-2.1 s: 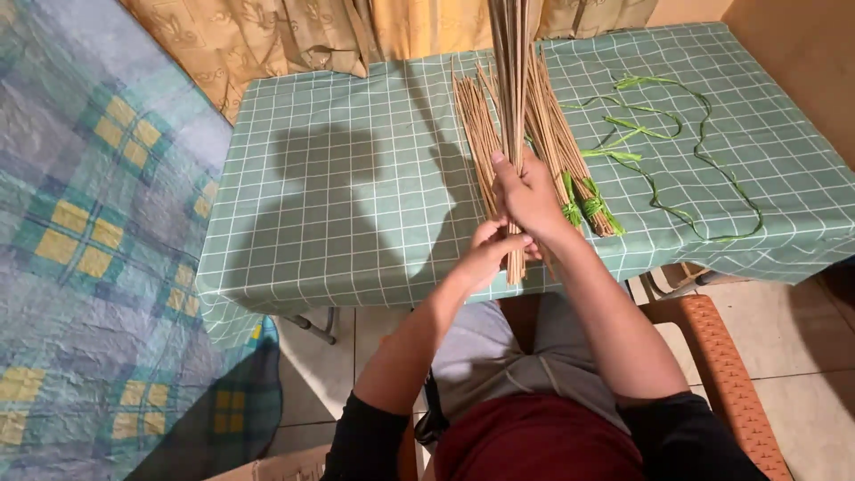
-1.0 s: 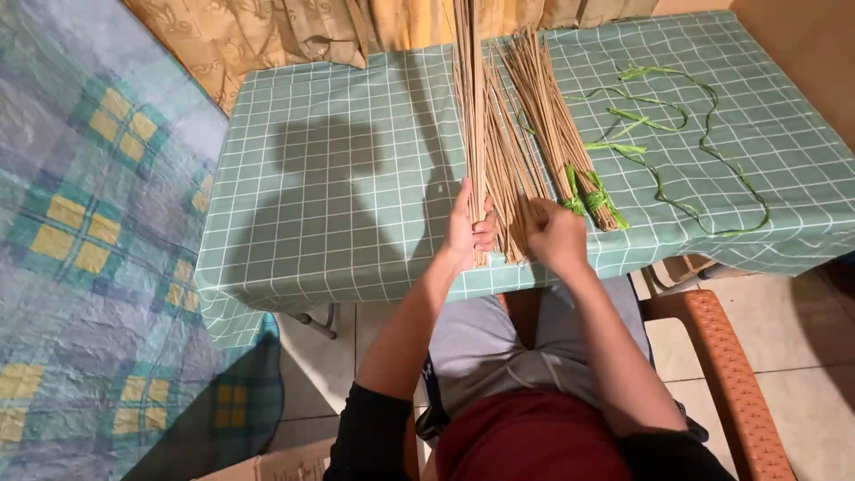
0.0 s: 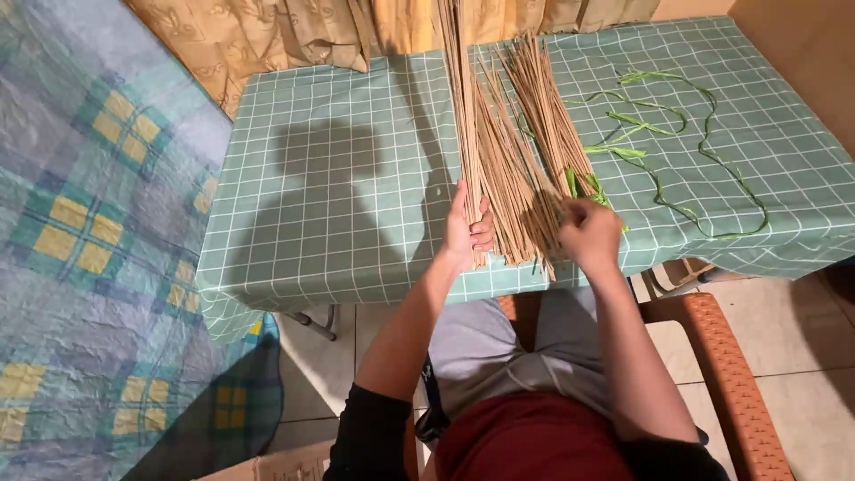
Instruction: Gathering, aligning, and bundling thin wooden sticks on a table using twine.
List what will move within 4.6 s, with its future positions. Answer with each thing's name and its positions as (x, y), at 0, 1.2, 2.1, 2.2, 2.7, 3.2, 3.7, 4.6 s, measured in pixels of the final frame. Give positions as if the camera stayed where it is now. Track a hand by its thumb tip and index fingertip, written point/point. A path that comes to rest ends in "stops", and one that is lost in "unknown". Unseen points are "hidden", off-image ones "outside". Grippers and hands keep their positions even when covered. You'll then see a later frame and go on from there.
long bunch of thin wooden sticks: (465, 114) (442, 116) (451, 120) (441, 121) (441, 121) (440, 118) (440, 115) (450, 113)
left hand: (456, 181)/(483, 211) (496, 186)/(495, 219) (500, 183)/(489, 217) (494, 183)/(481, 215) (491, 185)/(478, 216) (490, 190)/(478, 220) (489, 190)/(476, 222) (491, 180)/(488, 215)
right hand: (567, 216)/(563, 207) (491, 254)/(497, 253) (496, 274)/(514, 269) (494, 283)/(510, 275) (535, 236)/(544, 223) (562, 229)/(562, 205) (576, 223)/(578, 195) (568, 233)/(576, 185)

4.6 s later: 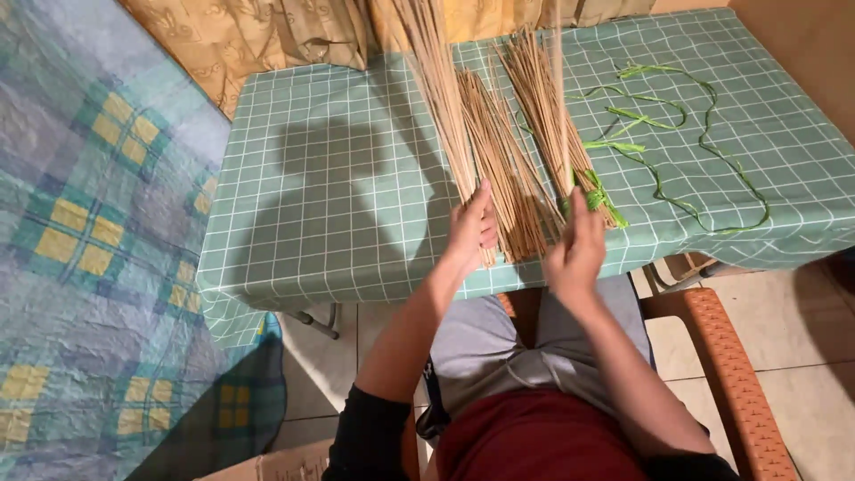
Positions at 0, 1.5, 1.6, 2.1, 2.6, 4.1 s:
long bunch of thin wooden sticks: (446, 114) (426, 122) (436, 119) (421, 119) (432, 115) (432, 115)
left hand: (488, 180)/(486, 216) (489, 166)/(478, 211) (493, 183)/(479, 220) (482, 180)/(469, 212) (485, 177)/(476, 211) (491, 189)/(475, 220)
right hand: (567, 232)/(574, 184) (500, 273)/(506, 265) (495, 271)/(507, 262) (489, 277)/(494, 254) (533, 238)/(535, 225) (516, 244)/(521, 231)

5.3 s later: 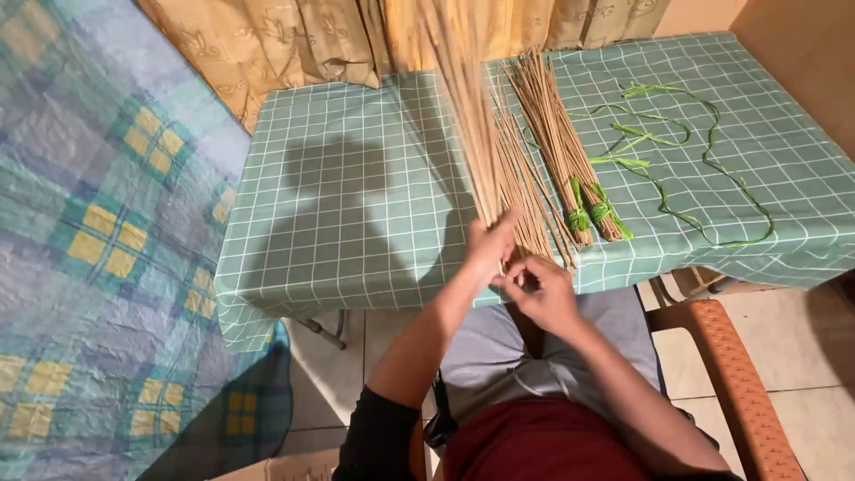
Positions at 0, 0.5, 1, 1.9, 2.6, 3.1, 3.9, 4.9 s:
long bunch of thin wooden sticks: (474, 120) (478, 122) (475, 125) (465, 126) (458, 124) (468, 125) (443, 129) (430, 136)
left hand: (517, 203)/(507, 241) (524, 204)/(500, 224) (521, 199)/(502, 231) (507, 201)/(488, 229) (503, 201)/(487, 223) (511, 203)/(488, 220) (494, 185)/(492, 220) (490, 183)/(472, 219)
right hand: (498, 278)/(509, 278) (500, 290)/(518, 274) (496, 289)/(514, 279) (565, 226)/(566, 196) (568, 229)/(566, 204) (504, 258)/(504, 241) (496, 285)/(509, 271) (508, 309)/(519, 292)

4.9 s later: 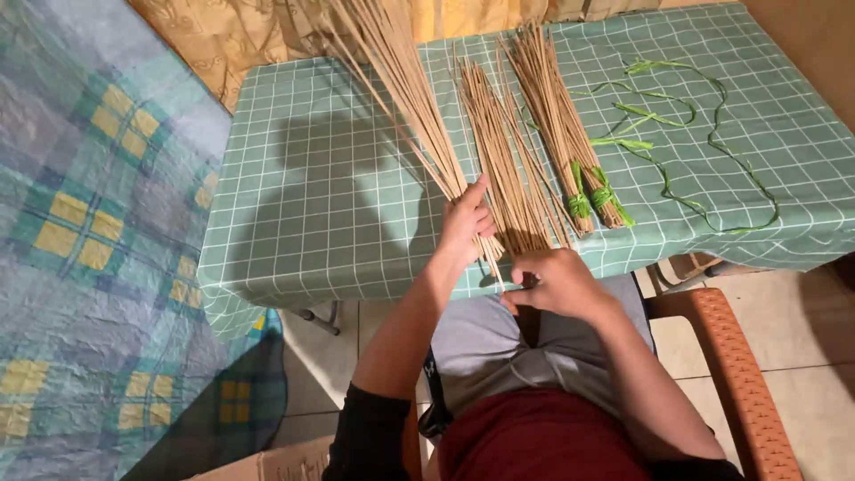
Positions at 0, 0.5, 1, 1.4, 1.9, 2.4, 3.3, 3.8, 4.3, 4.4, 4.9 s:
long bunch of thin wooden sticks: (423, 116) (457, 115) (467, 112) (446, 109) (453, 108) (456, 107) (458, 109) (445, 110) (449, 113) (454, 114) (459, 110)
left hand: (489, 169)/(470, 208) (516, 182)/(496, 220) (523, 186)/(504, 225) (500, 183)/(481, 213) (502, 186)/(484, 214) (503, 188)/(484, 217) (512, 193)/(492, 211) (500, 178)/(489, 215) (509, 181)/(494, 214) (511, 177)/(496, 215) (508, 187)/(494, 217)
right hand: (506, 300)/(518, 282) (506, 271)/(522, 268) (502, 274)/(525, 266) (535, 244)/(543, 227) (583, 217)/(584, 191) (580, 209)/(584, 191) (496, 250)/(499, 234) (491, 264)/(507, 247) (499, 270)/(518, 261) (496, 280)/(515, 261) (493, 274)/(509, 258)

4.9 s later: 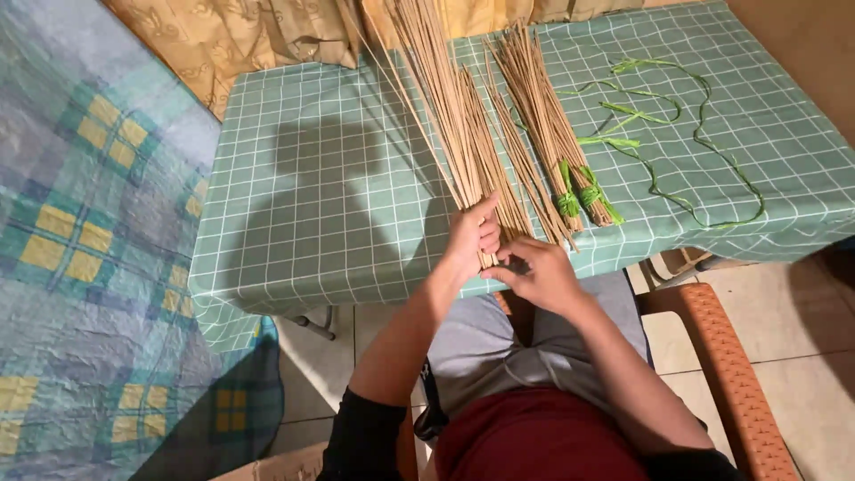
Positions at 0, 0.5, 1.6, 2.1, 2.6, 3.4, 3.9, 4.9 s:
long bunch of thin wooden sticks: (446, 114) (439, 114) (447, 110) (457, 112) (457, 110) (452, 109) (483, 109) (508, 110)
left hand: (497, 189)/(484, 219) (490, 191)/(478, 216) (512, 187)/(483, 212) (515, 195)/(491, 227) (507, 198)/(489, 223) (501, 193)/(479, 214) (514, 202)/(503, 209) (536, 238)/(531, 238)
right hand: (484, 275)/(500, 259) (534, 230)/(539, 224) (502, 251)/(498, 236) (494, 258)/(492, 243) (493, 258)/(489, 244) (490, 259)/(493, 246) (475, 194)/(534, 135) (488, 132)/(492, 140)

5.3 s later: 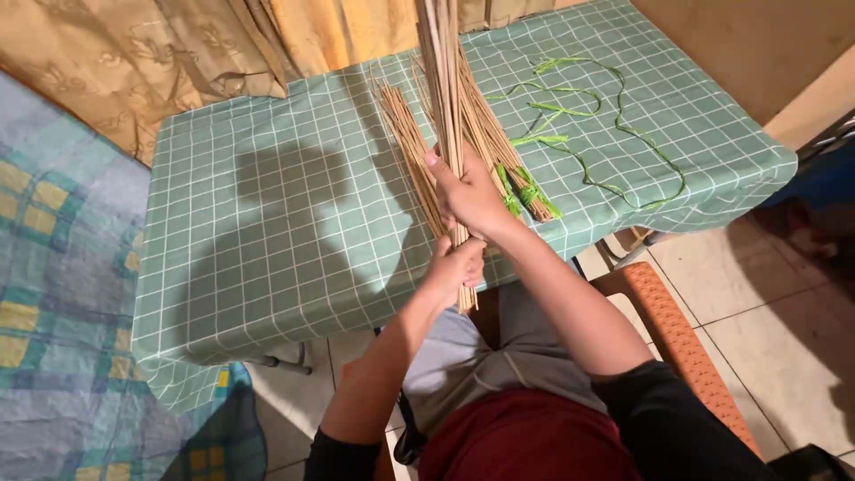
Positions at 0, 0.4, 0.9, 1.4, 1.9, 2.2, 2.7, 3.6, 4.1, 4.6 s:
long bunch of thin wooden sticks: (446, 123) (421, 128) (417, 125) (408, 124) (399, 131) (398, 134) (329, 146) (288, 207) (310, 256) (282, 225)
long green twine: (655, 151) (655, 151) (662, 154) (659, 145) (636, 162) (637, 165) (595, 180) (586, 205) (580, 213) (564, 206)
left hand: (486, 239)/(470, 254) (474, 218)/(456, 247) (471, 217)/(455, 243) (464, 226)/(444, 242) (460, 219)/(443, 238) (460, 217)/(441, 245) (426, 193)/(426, 230) (448, 224)/(438, 220) (422, 210)/(446, 209) (440, 218)/(445, 223)
right hand: (433, 155)/(435, 159) (535, 123)/(527, 114) (555, 135)/(551, 135) (603, 65)/(603, 63) (540, 133)/(598, 103) (547, 151)/(550, 155) (481, 220)/(485, 226) (450, 263)/(463, 227) (455, 235)/(450, 257) (473, 241)/(472, 248)

